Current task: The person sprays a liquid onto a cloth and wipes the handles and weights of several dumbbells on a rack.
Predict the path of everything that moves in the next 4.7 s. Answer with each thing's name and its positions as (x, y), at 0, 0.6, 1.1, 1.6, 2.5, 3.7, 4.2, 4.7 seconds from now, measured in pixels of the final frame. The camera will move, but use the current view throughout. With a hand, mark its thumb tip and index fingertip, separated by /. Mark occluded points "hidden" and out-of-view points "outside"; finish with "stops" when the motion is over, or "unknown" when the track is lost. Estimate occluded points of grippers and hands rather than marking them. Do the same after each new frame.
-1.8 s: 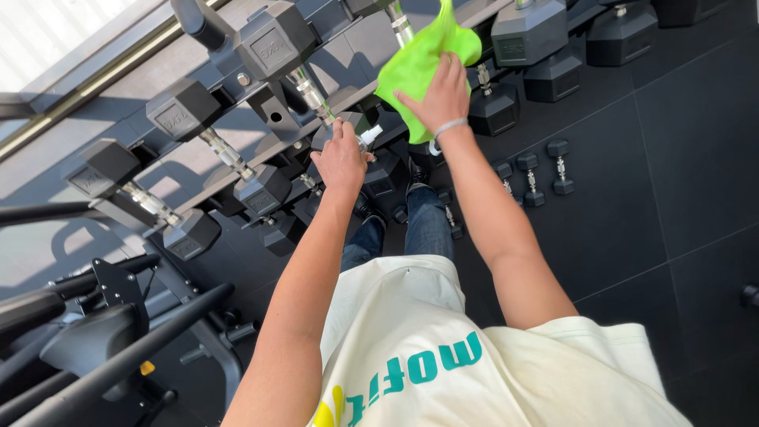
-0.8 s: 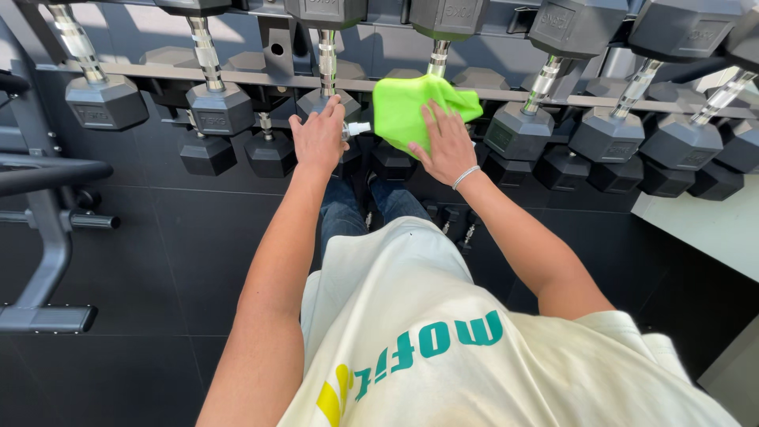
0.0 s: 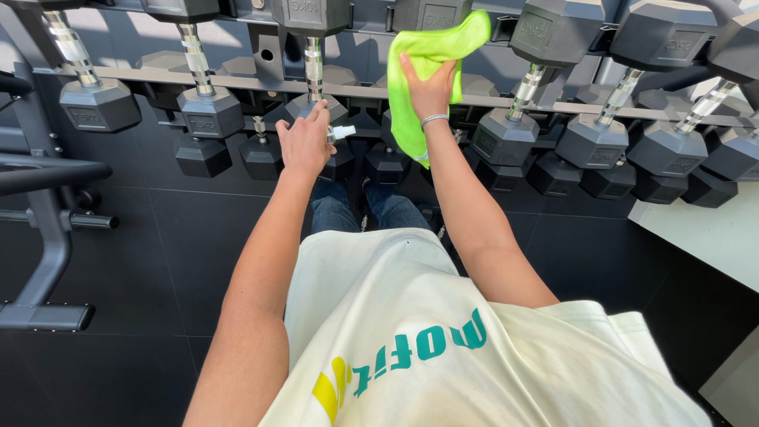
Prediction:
bright green cloth: (425, 71) (406, 86) (419, 102) (409, 82) (388, 176) (333, 267) (399, 157) (464, 173)
small clear spray bottle: (336, 134) (339, 136) (342, 136) (336, 134) (357, 190) (311, 289) (366, 220) (386, 214)
black hex dumbbell with chrome handle: (527, 90) (527, 90) (527, 90) (527, 90) (527, 90) (458, 76) (441, 100) (441, 100)
left hand: (328, 152)/(323, 120) (329, 152)/(324, 120) (332, 153)/(328, 122) (326, 151)/(323, 119) (380, 205)/(375, 179) (333, 288)/(321, 290) (392, 219)/(373, 212) (411, 214)/(394, 204)
right hand: (405, 60)/(448, 50) (404, 50)/(411, 41) (405, 106)/(407, 88) (407, 52)/(409, 58) (374, 190)/(374, 167) (442, 55)/(456, 67) (428, 176)/(432, 104) (493, 190)/(505, 182)

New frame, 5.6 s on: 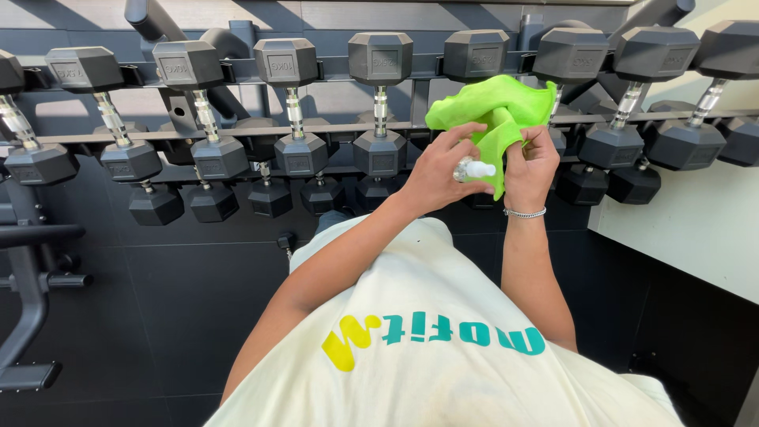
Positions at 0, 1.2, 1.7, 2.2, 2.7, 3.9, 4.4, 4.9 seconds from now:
bright green cloth: (496, 113) (450, 142) (498, 205) (494, 193) (389, 36) (397, 31) (396, 67) (372, 47)
small clear spray bottle: (470, 170) (319, 136) (341, 63) (355, 114) (369, 162) (399, 170) (394, 176) (387, 176)
left hand: (488, 186)/(477, 155) (296, 106)/(330, 131) (353, 46)/(346, 77) (377, 11)/(351, 33) (385, 153)/(369, 174) (410, 166)/(390, 166) (404, 176)/(385, 174) (398, 178)/(381, 176)
right hand: (514, 127)/(514, 133) (446, 113)/(459, 80) (498, 189)/(521, 160) (500, 166)/(529, 138) (376, 69)/(357, 34) (394, 12)/(385, 23) (402, 21)/(408, 31) (360, 40)/(369, 12)

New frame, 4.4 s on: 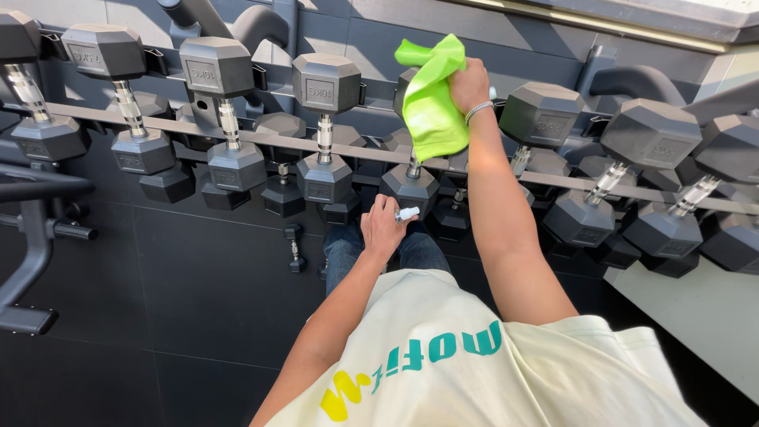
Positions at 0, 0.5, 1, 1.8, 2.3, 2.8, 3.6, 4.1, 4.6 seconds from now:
bright green cloth: (432, 101) (409, 83) (454, 96) (422, 89) (413, 104) (433, 91) (442, 138) (472, 138) (448, 137)
small clear spray bottle: (404, 215) (397, 214) (383, 219) (387, 211) (392, 203) (382, 201) (367, 222) (352, 222) (340, 234)
left hand: (415, 217)/(396, 211) (408, 219)/(392, 213) (395, 216)/(382, 212) (397, 209)/(385, 206) (404, 206)/(387, 201) (400, 203)/(380, 200) (382, 231)/(368, 221) (367, 233)/(352, 224) (354, 242)/(342, 232)
right hand: (447, 57)/(452, 65) (397, 75)/(412, 47) (431, 128)/(431, 75) (383, 97)/(394, 71) (390, 99)/(402, 80) (448, 72)/(451, 63) (483, 144)/(457, 129) (481, 156)/(486, 160) (476, 167)/(470, 145)

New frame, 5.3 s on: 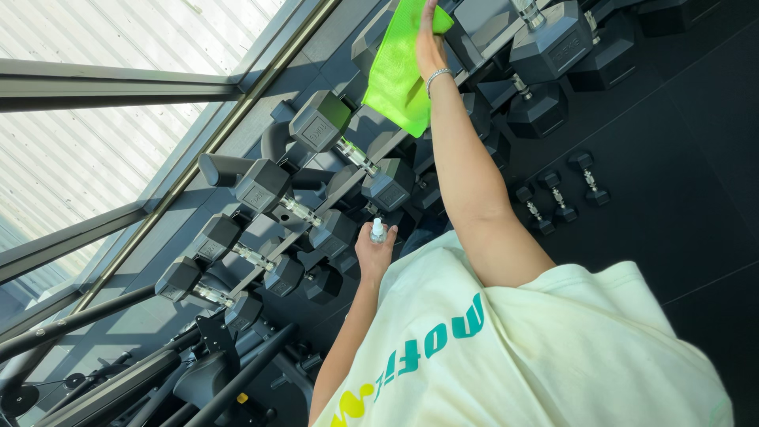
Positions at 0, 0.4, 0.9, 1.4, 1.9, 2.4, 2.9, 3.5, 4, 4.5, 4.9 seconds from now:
bright green cloth: (401, 65) (399, 59) (508, 130) (451, 160) (462, 138) outside outside outside (541, 124) (540, 170) (510, 161)
small clear spray bottle: (377, 231) (385, 219) (491, 176) (436, 214) (443, 231) (446, 199) (440, 183) (445, 181) (443, 176) (450, 170) (471, 165)
left hand: (395, 226)/(383, 231) (406, 215)/(394, 219) (505, 184)/(496, 168) (450, 207)/(437, 207) (459, 214)/(451, 224) (426, 194)/(457, 198) (432, 169)/(454, 178) (440, 166)/(450, 174) (444, 163)/(448, 175) (453, 154)/(462, 166) (501, 167)/(487, 153)
right hand: (436, 9)/(427, 28) (422, 29)/(415, 49) (558, 153)/(532, 127) (450, 176)/(444, 142) (497, 125)/(483, 129) outside outside outside (564, 94)/(529, 98) (557, 143)/(526, 145) (522, 159)/(504, 153)

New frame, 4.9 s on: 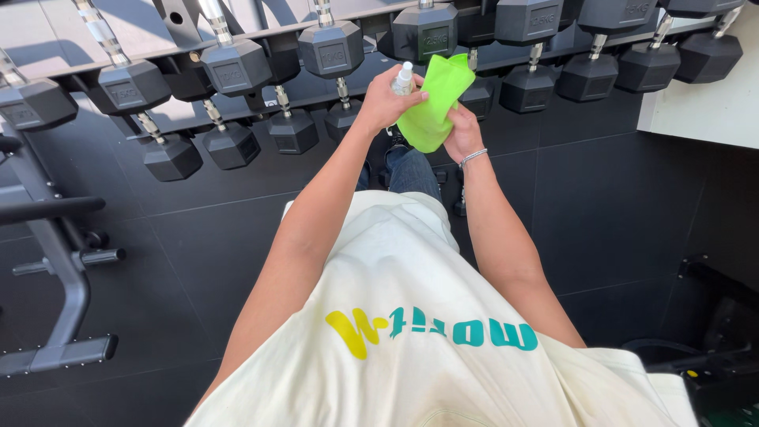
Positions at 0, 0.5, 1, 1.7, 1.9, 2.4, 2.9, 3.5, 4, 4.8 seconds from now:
bright green cloth: (435, 102) (412, 134) (421, 110) (448, 33) (431, 6) (413, 1) outside outside outside outside
small clear spray bottle: (402, 83) (412, 112) (407, 86) outside (383, 13) (353, 46) outside outside outside outside
left hand: (427, 99)/(421, 80) (414, 124)/(429, 101) (414, 110)/(413, 93) (395, 3)/outside (393, 25)/(377, 11) (372, 50)/(356, 38) outside outside outside outside
right hand: (445, 106)/(432, 96) (412, 134)/(446, 82) (414, 136)/(456, 80) outside (419, 12)/outside (414, 3)/outside outside/(427, 8) outside outside outside

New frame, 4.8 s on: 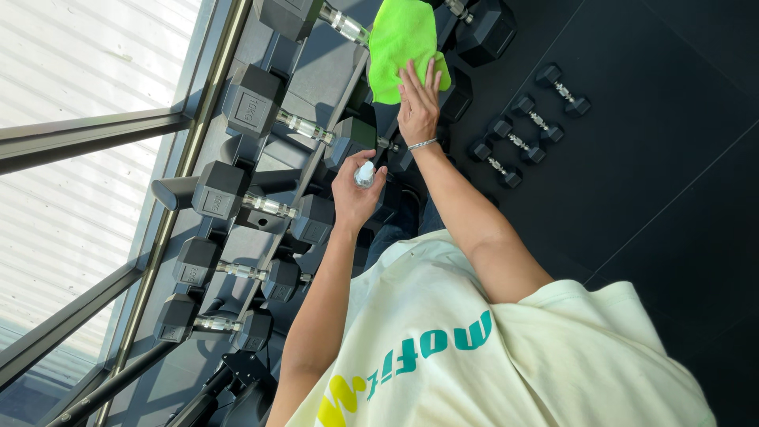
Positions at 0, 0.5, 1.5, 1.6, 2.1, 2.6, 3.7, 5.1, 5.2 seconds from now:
bright green cloth: (403, 50) (417, 30) (393, 103) (406, 106) (443, 56) outside (415, 86) (342, 121) (344, 113)
small clear spray bottle: (364, 176) (365, 179) (379, 184) (379, 186) (400, 185) (408, 186) (403, 196) (391, 203) (389, 201)
left hand: (383, 167)/(368, 166) (384, 171)/(369, 170) (396, 175)/(383, 177) (397, 176)/(383, 176) (415, 178)/(400, 177) (422, 178)/(409, 175) (413, 181)/(399, 178) (401, 190)/(395, 188) (401, 191)/(394, 188)
right hand: (402, 82)/(402, 64) (435, 56)/(438, 34) (435, 56)/(409, 53) (438, 61)/(413, 56) (446, 63)/(442, 40) outside (419, 37)/(397, 55) (377, 142)/(354, 105) (356, 124)/(352, 81)

